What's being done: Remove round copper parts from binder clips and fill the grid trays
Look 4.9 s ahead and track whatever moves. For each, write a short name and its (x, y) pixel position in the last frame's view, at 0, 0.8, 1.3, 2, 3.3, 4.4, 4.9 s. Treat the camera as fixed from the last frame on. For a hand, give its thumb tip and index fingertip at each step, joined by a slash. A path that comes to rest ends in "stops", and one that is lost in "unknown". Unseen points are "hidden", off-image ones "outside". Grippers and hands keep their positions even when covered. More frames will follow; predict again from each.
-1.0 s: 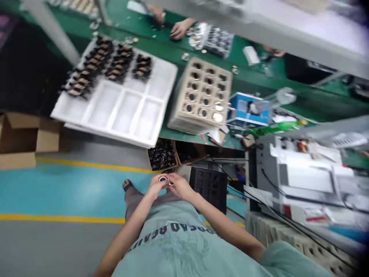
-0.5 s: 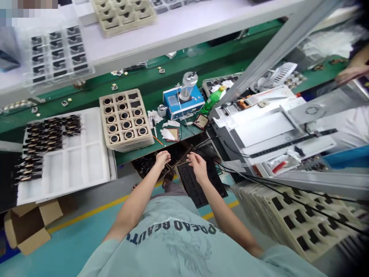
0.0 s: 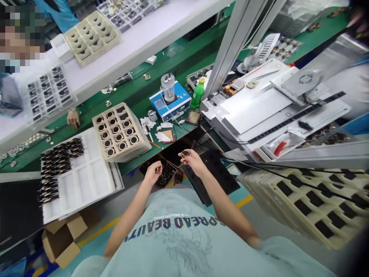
round copper ring part: (185, 154) (126, 125) (124, 125) hidden hidden (126, 118) (126, 118)
round copper ring part: (159, 168) (113, 184) (105, 171) (118, 128) (124, 118) (123, 110) (123, 110)
round copper ring part: hidden hidden hidden hidden hidden (93, 157) (119, 154)
round copper ring part: hidden hidden hidden hidden hidden (82, 163) (110, 157)
bunch of black binder clips: hidden (70, 161) (70, 161) (70, 161) (73, 160) (81, 165) (105, 160)
left hand: (162, 164)/(160, 162) (114, 178)/(116, 176) (105, 167)/(106, 165) (96, 166)/(94, 162) (83, 161)/(85, 158) (81, 164)/(91, 161) (115, 158)/(116, 152)
right hand: (183, 158)/(184, 153) (124, 124)/(124, 125) (124, 125)/(124, 125) (118, 129)/(116, 126) (120, 120)/(122, 116) (102, 155)/(107, 153) (117, 163)/(125, 167)

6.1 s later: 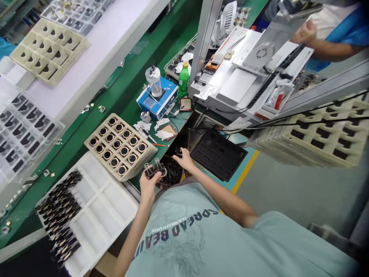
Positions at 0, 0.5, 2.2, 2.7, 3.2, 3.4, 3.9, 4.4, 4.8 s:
round copper ring part: (163, 172) (169, 183) (179, 169) (187, 179) (181, 172) (189, 167) (143, 193) (124, 217) (115, 210)
round copper ring part: (151, 173) (158, 179) (169, 168) (176, 178) (171, 171) (178, 165) (132, 198) (117, 227) (108, 220)
beige grid tray: (323, 131) (323, 131) (323, 131) (330, 129) (341, 125) (347, 124) (144, 135) (125, 152) (125, 153)
bunch of black binder clips: (154, 170) (162, 177) hidden hidden hidden hidden hidden hidden hidden
left hand: (161, 172)/(152, 166) (168, 183)/(161, 171) (180, 168)/(170, 161) (187, 181)/(180, 169) (184, 172)/(176, 162) (190, 168)/(181, 157) (141, 194)/(138, 186) (119, 220)/(120, 215) (110, 213)/(111, 207)
right hand: (173, 157)/(176, 151) (167, 167)/(166, 165) (297, 161)/(300, 159) unknown

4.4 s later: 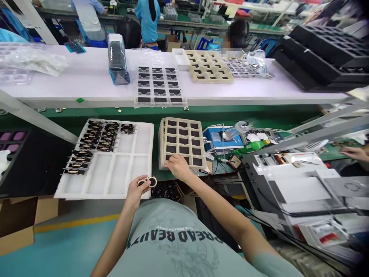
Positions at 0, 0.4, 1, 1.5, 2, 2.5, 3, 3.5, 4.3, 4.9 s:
round copper ring part: (152, 182) (157, 171) (162, 167) (194, 177) (235, 187) (245, 199) (206, 169) (171, 159) (170, 160) (171, 155)
round copper ring part: (142, 183) (146, 172) (152, 169) (188, 174) (211, 171) (217, 172) (187, 184) (160, 183) (160, 176) (173, 149)
left hand: (152, 181)/(147, 177) (157, 170)/(152, 166) (162, 167)/(156, 164) (199, 179)/(194, 174) (218, 177)/(215, 172) (227, 176)/(221, 172) (198, 179)/(192, 180) (165, 175)/(164, 177) (159, 172)/(159, 168) (140, 143)/(139, 137)
right hand: (164, 166)/(168, 166) (165, 166)/(169, 166) (169, 166)/(167, 158) (193, 182)/(194, 173) (239, 186)/(239, 184) (246, 199)/(247, 195) (212, 167)/(207, 165) (174, 158)/(171, 158) (170, 166)/(169, 160) (177, 148)/(174, 145)

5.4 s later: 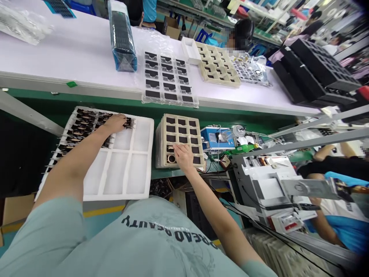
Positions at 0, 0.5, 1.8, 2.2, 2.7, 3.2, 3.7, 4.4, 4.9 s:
round copper ring part: hidden (142, 147) (198, 174) (192, 176) (201, 180) (187, 182) (194, 197) (186, 195) (196, 187)
round copper ring part: hidden (135, 142) (186, 170) (187, 173) (199, 177) (184, 176) (192, 186) (182, 186) (194, 177)
bunch of black binder clips: (127, 123) (138, 144) (191, 173) (189, 180) (198, 180) (186, 176) (199, 187) hidden hidden
left hand: (126, 128)/(126, 125) (141, 143)/(141, 143) (196, 177)/(190, 167) (199, 178)/(190, 169) (207, 182)/(200, 175) (194, 184)/(184, 171) (201, 198)/(195, 180) (192, 196)/(186, 182) (203, 184)/(197, 176)
right hand: (175, 149)/(171, 146) (172, 150)/(170, 148) (203, 181)/(200, 180) (191, 189)/(192, 189) (190, 194)/(193, 202) (187, 183)/(185, 181) (209, 190)/(203, 181) (202, 183)/(196, 183) (196, 191)/(201, 177)

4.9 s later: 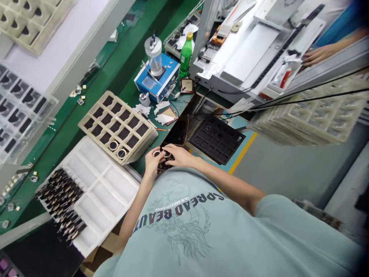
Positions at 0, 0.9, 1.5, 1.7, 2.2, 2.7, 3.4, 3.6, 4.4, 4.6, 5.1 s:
round copper ring part: (168, 156) (207, 122) (142, 136) (110, 138) (112, 149) (109, 142) stops
round copper ring part: (157, 154) (151, 168) (147, 178) (139, 189) (129, 196) (116, 188) (106, 139) (107, 141) (99, 133) stops
bunch of black binder clips: hidden hidden hidden hidden hidden hidden hidden hidden (72, 210) (60, 219) (127, 178)
right hand: (167, 162)/(161, 149) (209, 117)/(205, 117) (138, 138)/(135, 135) (106, 141)/(105, 140) (109, 154)/(109, 152) (115, 184)/(108, 180) (101, 138)/(99, 138) (103, 141)/(103, 139) (104, 160)/(105, 157) (112, 185)/(112, 180) (134, 175)/(140, 176)

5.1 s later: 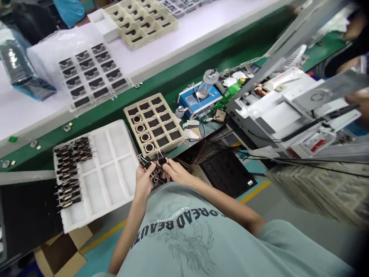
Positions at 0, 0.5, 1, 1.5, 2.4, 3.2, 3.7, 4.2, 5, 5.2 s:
round copper ring part: (161, 161) (183, 156) (183, 155) (172, 160) (195, 175) (173, 175) (209, 149) (240, 141) (166, 134) (161, 139)
round copper ring part: (148, 165) (173, 153) (172, 154) (162, 161) (185, 168) (164, 174) (194, 149) (181, 158) (155, 177) (151, 178)
bunch of black binder clips: (154, 165) (178, 158) (176, 160) (164, 158) (191, 166) hidden hidden hidden hidden hidden
left hand: (155, 163)/(152, 162) (184, 156)/(176, 153) (182, 154)/(175, 151) (171, 161)/(164, 159) (196, 175)/(191, 163) (174, 174)/(168, 170) (203, 149)/(198, 148) unknown
right hand: (162, 165)/(164, 169) (185, 170)/(188, 168) (182, 174)/(179, 167) (182, 174)/(184, 175) (193, 165)/(189, 161) (181, 166)/(183, 160) (206, 152)/(205, 145) (243, 140)/(235, 139) (167, 136)/(163, 136) (165, 139)/(162, 141)

